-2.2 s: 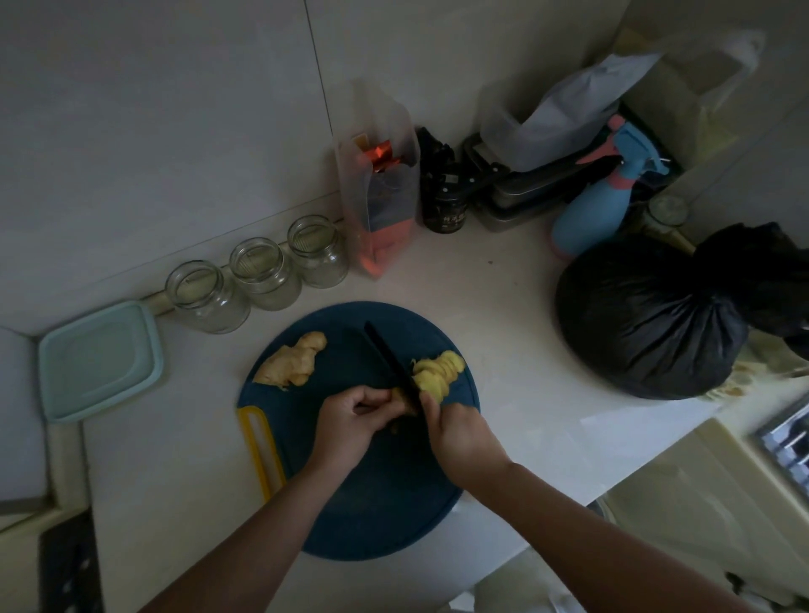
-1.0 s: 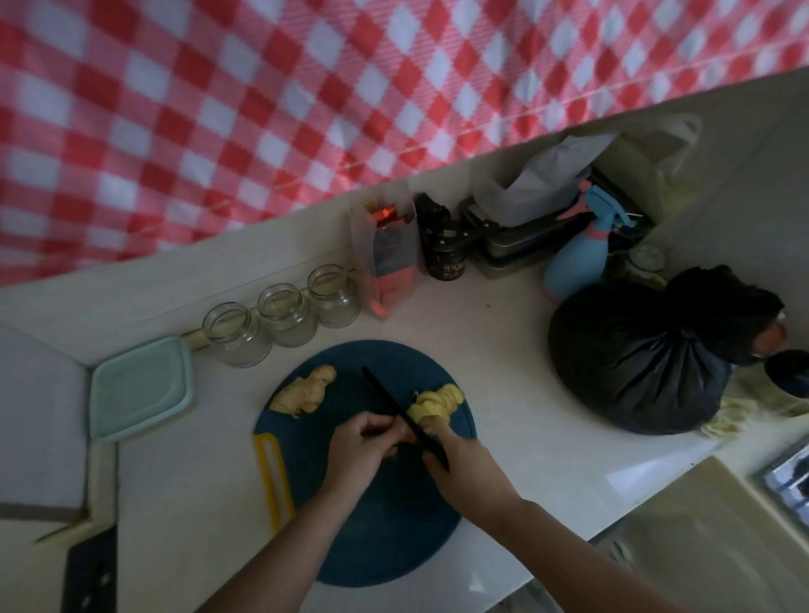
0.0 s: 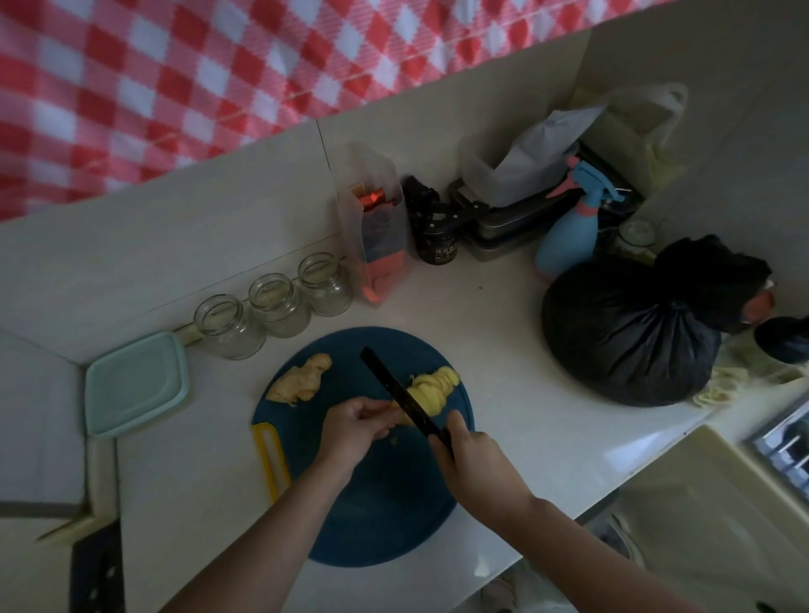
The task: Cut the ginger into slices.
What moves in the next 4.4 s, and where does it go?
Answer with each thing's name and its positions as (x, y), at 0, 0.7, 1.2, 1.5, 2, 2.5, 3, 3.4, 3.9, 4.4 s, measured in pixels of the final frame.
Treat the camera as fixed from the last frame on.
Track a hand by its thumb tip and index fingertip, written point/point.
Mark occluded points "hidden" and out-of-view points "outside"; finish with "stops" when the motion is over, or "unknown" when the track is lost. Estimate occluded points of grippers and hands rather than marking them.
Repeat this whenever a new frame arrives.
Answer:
black kitchen knife: (406, 401) (401, 403) (396, 399) (395, 398) (391, 396) (384, 395) (384, 393) (403, 402) (405, 394) (400, 399)
right hand: (425, 434)/(435, 434) (426, 434)/(433, 448) (419, 428)/(429, 446) (418, 427)/(426, 446) (411, 427)/(419, 445) (403, 428)/(413, 447) (406, 425)/(413, 433) (418, 439)/(426, 457) (424, 425)/(434, 441) (421, 430)/(429, 446)

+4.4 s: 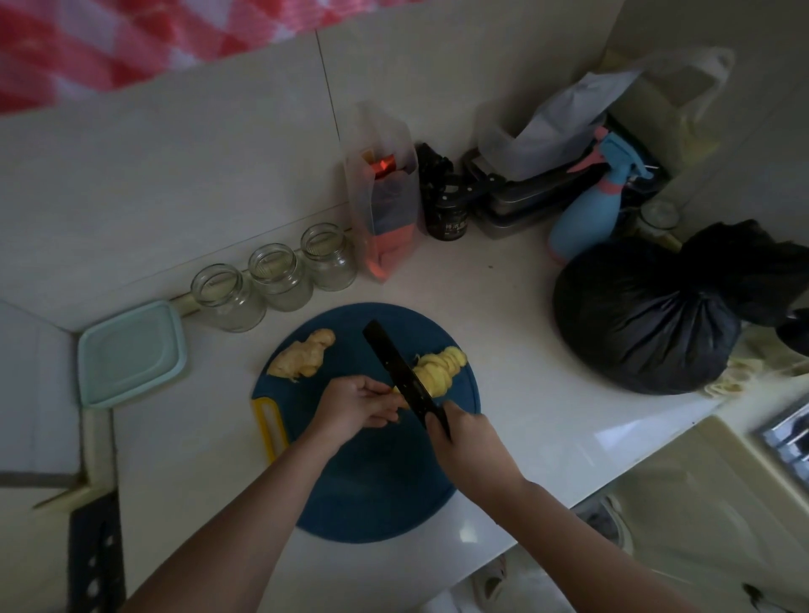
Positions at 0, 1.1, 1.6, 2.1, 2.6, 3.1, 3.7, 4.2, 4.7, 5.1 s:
black kitchen knife: (406, 379) (394, 379) (411, 373) (396, 377) (392, 376) (390, 378) (382, 385) (400, 392) (395, 398) (403, 389)
left hand: (401, 399)/(391, 395) (398, 402)/(391, 401) (411, 392)/(394, 402) (400, 397)/(392, 410) (399, 398)/(391, 412) (397, 400)/(389, 412) (395, 408)/(381, 415) (390, 406)/(383, 401) (385, 400)/(388, 412) (396, 398)/(397, 403)
right hand: (427, 412)/(434, 428) (413, 410)/(419, 423) (428, 403)/(434, 423) (417, 410)/(424, 427) (413, 408)/(421, 427) (406, 407)/(414, 427) (407, 421)/(416, 425) (421, 429)/(432, 438) stops

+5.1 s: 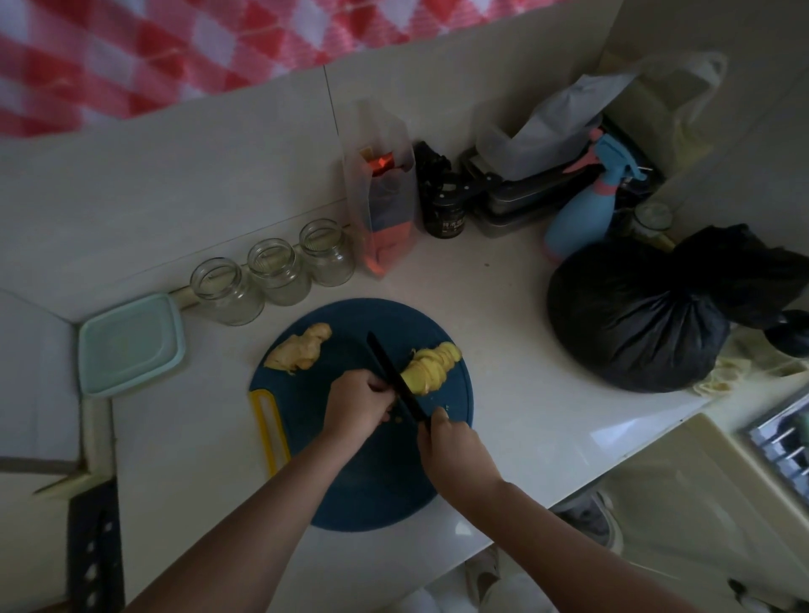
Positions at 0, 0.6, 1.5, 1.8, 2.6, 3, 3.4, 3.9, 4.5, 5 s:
black kitchen knife: (398, 383) (383, 389) (410, 385) (426, 379) (404, 385) (403, 383) (406, 374) (405, 369) stops
small ginger piece: (389, 393) (378, 400) (391, 399) (395, 400) (389, 384) stops
left hand: (391, 392)/(392, 397) (378, 402)/(378, 407) (399, 403)/(388, 382) (401, 408)/(388, 387) (387, 367)/(383, 374) (391, 370)/(389, 384) (399, 376)/(395, 389) stops
right hand: (418, 419)/(426, 426) (403, 423)/(411, 435) (425, 416)/(429, 438) (441, 413)/(446, 435) (422, 415)/(427, 436) (420, 410)/(429, 431) (426, 403)/(436, 423) (426, 396)/(435, 417) (418, 399)/(429, 421) (420, 392)/(431, 416)

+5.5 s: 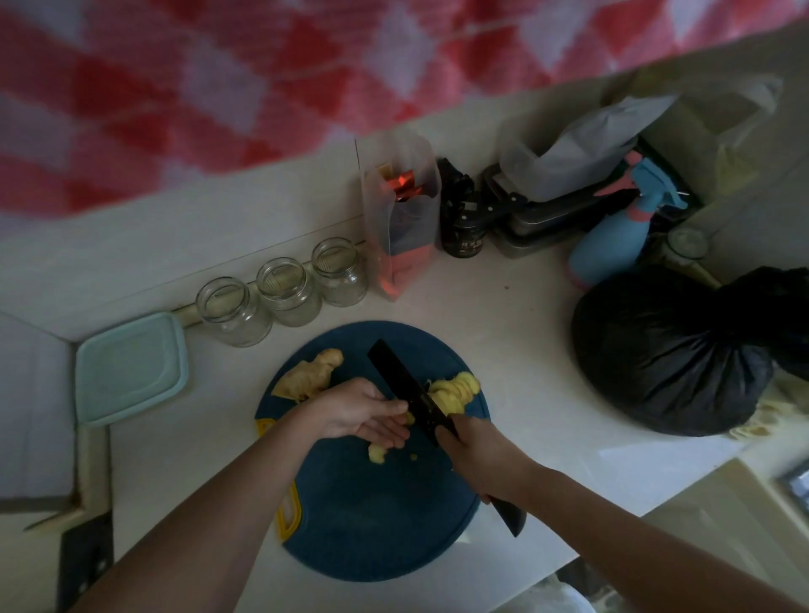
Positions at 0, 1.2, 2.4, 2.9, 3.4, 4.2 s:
black kitchen knife: (415, 398) (449, 393) (457, 401) (427, 387) (420, 398) (391, 456)
knobby ginger root: (307, 378) (307, 378) (307, 378) (311, 377) (335, 430) (359, 461)
left hand: (408, 408)/(405, 425) (406, 403)/(396, 404) (408, 404)/(406, 401) (325, 375)/(302, 349) (347, 410)/(326, 421) (368, 485)/(363, 447)
right hand: (434, 425)/(448, 448) (466, 426)/(472, 451) (480, 438)/(484, 461) (447, 420)/(461, 445) (441, 432)/(454, 453) (433, 471)/(454, 509)

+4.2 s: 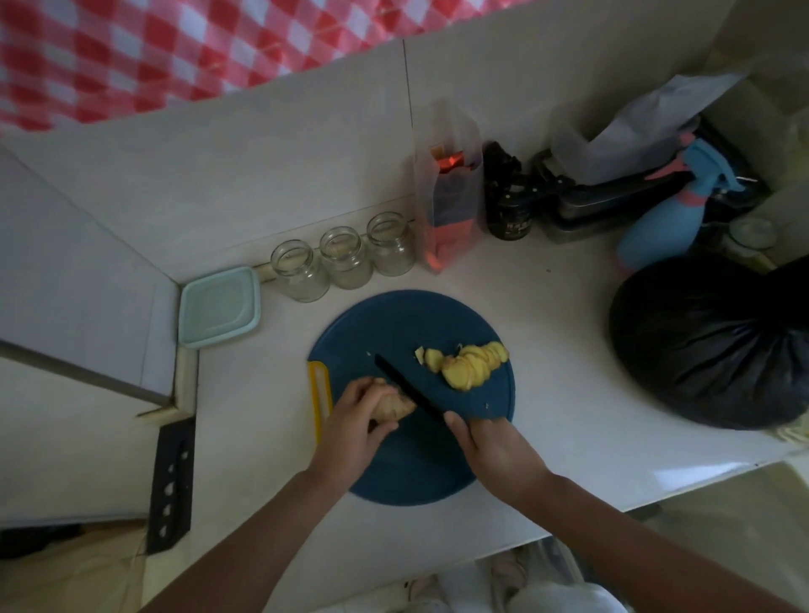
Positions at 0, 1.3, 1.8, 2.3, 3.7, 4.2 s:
black kitchen knife: (415, 394) (419, 413) (415, 411) (405, 393) (395, 396) (389, 394)
left hand: (395, 425)/(393, 391) (397, 422)/(388, 402) (408, 408)/(391, 401) (407, 406)/(389, 402) (397, 426)/(382, 398) (393, 408)/(373, 383)
right hand: (448, 408)/(467, 453) (446, 439)/(469, 463) (436, 436)/(457, 463) (430, 419)/(442, 454) (408, 424)/(428, 454) (409, 428)/(433, 442)

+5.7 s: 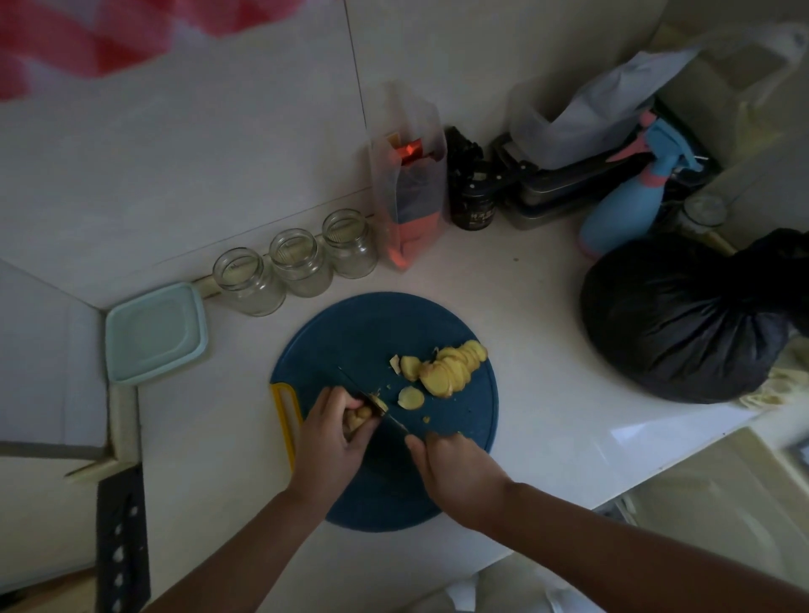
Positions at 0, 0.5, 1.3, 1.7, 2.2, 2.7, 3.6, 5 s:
black kitchen knife: (382, 411) (362, 390) (366, 422) (366, 418) (367, 417) (365, 403) (370, 422) (366, 410)
knobby ginger root: (359, 415) (358, 417) (353, 431) stops
left hand: (378, 422)/(358, 412) (377, 429)/(360, 412) (371, 443)/(352, 426) stops
right hand: (403, 434)/(421, 464) (385, 407)/(401, 438) (390, 462)/(410, 467) (391, 459)/(409, 463) (386, 455)/(404, 470) (380, 429)/(398, 463) (391, 445)/(416, 467) (384, 439)/(400, 465)

